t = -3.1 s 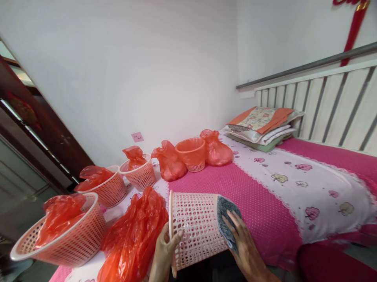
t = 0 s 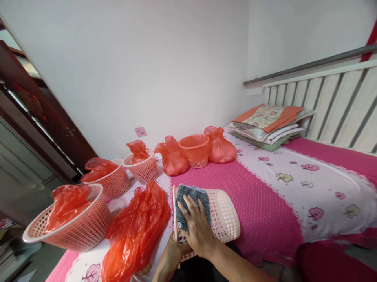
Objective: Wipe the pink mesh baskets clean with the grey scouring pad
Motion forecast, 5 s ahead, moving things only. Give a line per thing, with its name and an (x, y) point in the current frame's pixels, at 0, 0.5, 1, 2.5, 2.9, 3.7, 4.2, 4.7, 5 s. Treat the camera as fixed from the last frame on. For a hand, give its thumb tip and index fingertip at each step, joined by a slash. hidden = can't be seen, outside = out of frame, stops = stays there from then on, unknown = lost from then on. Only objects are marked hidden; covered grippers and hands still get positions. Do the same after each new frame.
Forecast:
grey scouring pad: (192, 207) (191, 222) (208, 243) (227, 203) (211, 205) (193, 224) (198, 235) (222, 239) (233, 228)
left hand: (199, 242)/(194, 221) (195, 240)/(193, 229) (200, 246)/(199, 235) (197, 227)/(192, 227) (198, 232)/(194, 230) (192, 233)/(190, 244) unknown
right hand: (182, 225)/(177, 203) (183, 243)/(175, 219) (205, 269)/(194, 247) (216, 208)/(215, 194) (199, 215)/(196, 197) (184, 251)/(173, 222) (196, 259)/(182, 236) (226, 258)/(208, 239) (235, 243)/(226, 224)

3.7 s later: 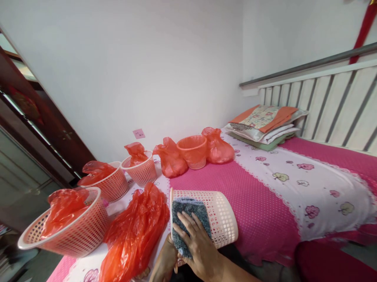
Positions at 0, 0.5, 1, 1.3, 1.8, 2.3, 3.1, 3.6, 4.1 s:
grey scouring pad: (191, 226) (196, 236) (220, 240) (231, 229) (223, 201) (213, 204) (188, 208) (190, 223) (199, 244)
right hand: (183, 254)/(171, 224) (194, 261)/(180, 238) (225, 259)/(207, 240) (233, 244)/(224, 225) (221, 206)/(220, 191) (204, 211)/(199, 195) (178, 223)/(172, 201) (182, 247)/(171, 220) (200, 267)/(183, 245)

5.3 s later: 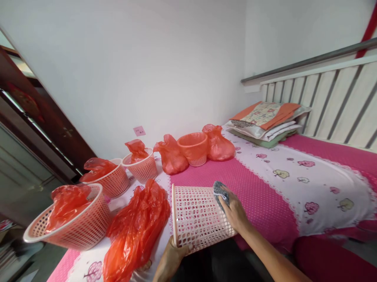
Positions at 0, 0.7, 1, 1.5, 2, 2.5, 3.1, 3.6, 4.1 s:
grey scouring pad: (221, 194) (201, 197) (192, 200) (189, 212) (209, 243) (235, 228) (235, 230) (251, 234) (231, 207)
left hand: (197, 245)/(198, 233) (196, 246)/(198, 232) (195, 246)/(196, 233) (197, 250)/(195, 233) (196, 247)/(198, 234) (195, 252)/(196, 236) (192, 212)/(190, 214) (193, 222)/(191, 220) (194, 229)/(192, 228)
right hand: (219, 197)/(217, 186) (189, 203)/(187, 190) (181, 208)/(178, 192) (181, 230)/(173, 206) (211, 267)/(193, 245) (232, 243)/(226, 223) (232, 245)/(225, 226) (255, 213)/(246, 219) (227, 214)/(229, 197)

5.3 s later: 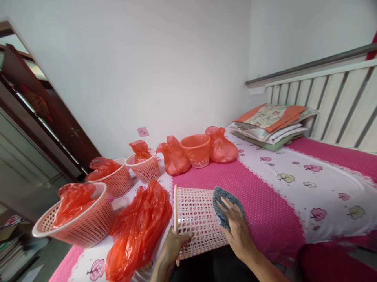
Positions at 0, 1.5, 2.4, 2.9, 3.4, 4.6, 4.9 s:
grey scouring pad: (228, 208) (197, 201) (207, 226) (224, 221) (223, 199) (190, 209) (193, 224)
left hand: (197, 231)/(195, 229) (199, 237)/(195, 234) (201, 239)/(200, 236) (200, 241)/(199, 235) (202, 243)/(199, 234) (198, 246)/(197, 235) (199, 248)/(196, 233)
right hand: (223, 220)/(217, 201) (192, 212)/(188, 207) (220, 254)/(197, 238) (230, 234)/(217, 216) (224, 209)/(218, 193) (192, 228)/(177, 205) (197, 242)/(180, 222)

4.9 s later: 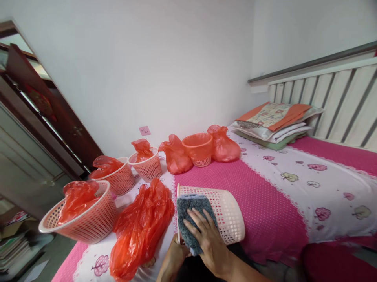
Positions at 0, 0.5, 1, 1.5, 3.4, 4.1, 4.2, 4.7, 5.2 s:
grey scouring pad: (196, 222) (229, 213) (233, 211) (233, 206) (202, 231) (237, 220) (238, 215) (231, 203) (223, 203)
left hand: (202, 245)/(198, 231) (198, 245)/(200, 237) (194, 228)/(191, 217) (200, 227)/(197, 228) (202, 235)/(200, 229) (201, 237)/(198, 234) (201, 238)/(199, 234) (200, 241)/(198, 233) (201, 241)/(198, 233)
right hand: (200, 240)/(183, 219) (234, 230)/(221, 211) (236, 230)/(227, 209) (233, 218)/(227, 199) (206, 251)/(190, 232) (244, 236)/(231, 217) (244, 231)/(233, 211) (230, 215)/(224, 196) (218, 215)/(210, 194)

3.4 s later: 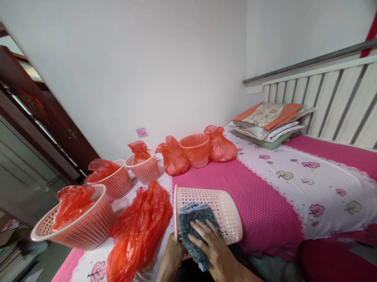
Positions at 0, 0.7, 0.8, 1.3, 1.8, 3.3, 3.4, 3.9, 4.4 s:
grey scouring pad: (200, 233) (235, 220) (236, 215) (228, 203) (221, 204) (193, 220) (196, 222) (220, 219) (228, 209)
left hand: (200, 236)/(198, 231) (199, 239)/(197, 236) (199, 240)/(197, 235) (199, 243)/(197, 235) (199, 243)/(196, 235) (200, 249)/(196, 240) (201, 248)/(198, 239) (197, 245)/(197, 237) (196, 248)/(197, 241)
right hand: (205, 253)/(188, 234) (242, 236)/(228, 217) (242, 231)/(231, 211) (228, 215)/(222, 197) (216, 216)/(208, 195) (197, 239)/(178, 216) (200, 241)/(181, 220) (227, 234)/(209, 215) (235, 227)/(221, 206)

